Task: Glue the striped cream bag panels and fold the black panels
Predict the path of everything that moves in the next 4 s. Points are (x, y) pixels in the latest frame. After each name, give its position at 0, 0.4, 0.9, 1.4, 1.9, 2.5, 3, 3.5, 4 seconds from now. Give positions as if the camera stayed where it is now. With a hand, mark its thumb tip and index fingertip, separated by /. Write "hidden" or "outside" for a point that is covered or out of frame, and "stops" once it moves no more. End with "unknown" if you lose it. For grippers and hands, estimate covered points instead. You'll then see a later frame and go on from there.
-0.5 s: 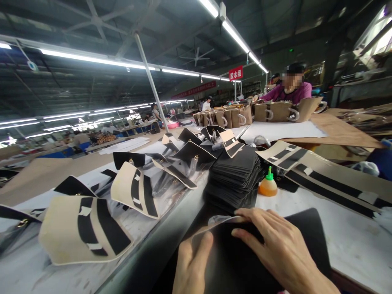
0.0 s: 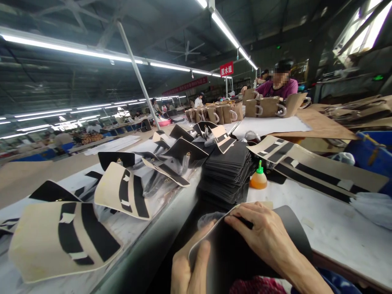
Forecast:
striped cream bag panel with black lining: (240, 249) (243, 267) (243, 267) (242, 263) (242, 266) (228, 245) (234, 242) (244, 246) (244, 250)
left hand: (204, 232)/(211, 225) (199, 240)/(205, 239) (207, 239)/(213, 235) (206, 238)/(214, 240) (210, 246)/(216, 235) (204, 231)/(211, 234) (207, 230)/(213, 220) (210, 247)/(209, 221) (201, 238)/(200, 254)
right hand: (226, 215)/(229, 223) (229, 230)/(228, 238) (227, 228)/(230, 233) (227, 229)/(222, 229) (227, 233)/(227, 237) (262, 212)/(264, 213) (266, 217)/(263, 223) (263, 208)/(268, 229) (262, 219)/(263, 225)

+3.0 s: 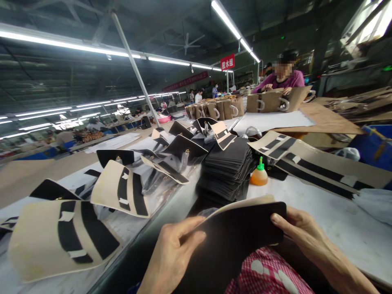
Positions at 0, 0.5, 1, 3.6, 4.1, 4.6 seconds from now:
striped cream bag panel with black lining: (233, 241) (243, 245) (243, 249) (264, 247) stops
left hand: (205, 228)/(212, 219) (209, 245)/(207, 219) (199, 237)/(198, 253) (224, 234)/(230, 221) unknown
right hand: (266, 216)/(263, 221) (263, 206)/(268, 228) (262, 217)/(264, 222) (273, 206)/(279, 215) (272, 214)/(278, 226) (274, 215)/(283, 230)

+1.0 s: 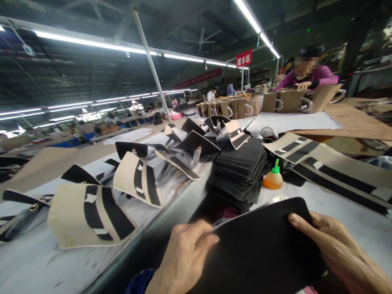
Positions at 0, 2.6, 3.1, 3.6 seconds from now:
striped cream bag panel with black lining: (257, 249) (283, 249) (283, 245) (285, 247)
left hand: (212, 231)/(210, 247) (238, 231)/(245, 220) unknown
right hand: (279, 221)/(279, 226) (296, 210)/(302, 220) (296, 217)/(301, 231) (299, 218)/(308, 235)

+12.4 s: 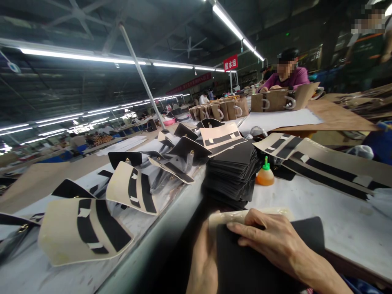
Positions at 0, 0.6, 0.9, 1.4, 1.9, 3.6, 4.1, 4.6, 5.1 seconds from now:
striped cream bag panel with black lining: (251, 260) (248, 259) (248, 259) (249, 261) (249, 264) (244, 263) (241, 260) (239, 259) (254, 259)
left hand: (214, 232)/(211, 216) (221, 235)/(219, 217) (223, 239)/(222, 219) (225, 243)/(225, 220) (222, 243)/(226, 221) (208, 240)/(217, 237) unknown
right hand: (245, 231)/(229, 225) (241, 231)/(226, 226) (242, 231)/(224, 225) (242, 233)/(223, 228) (241, 235)/(221, 230) (242, 226)/(243, 213) (246, 223)/(237, 219) (243, 225)/(240, 229) (241, 228)/(234, 232)

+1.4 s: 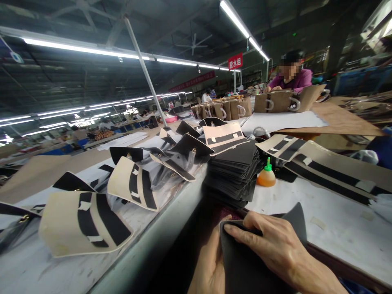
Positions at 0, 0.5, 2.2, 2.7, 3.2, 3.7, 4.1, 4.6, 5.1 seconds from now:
striped cream bag panel with black lining: (250, 261) (250, 264) (245, 262) (242, 259) (240, 259) (254, 259) (244, 234) (261, 240) (272, 233)
left hand: (226, 242)/(226, 219) (223, 242)/(227, 221) (209, 239)/(218, 236) unknown
right hand: (244, 233)/(225, 227) (244, 235)/(223, 229) (243, 226)/(245, 213) (248, 223)/(239, 219) (244, 225)/(242, 228) (243, 228)/(235, 232) (281, 221)/(282, 220) (286, 198)/(288, 206) (309, 199)/(315, 209)

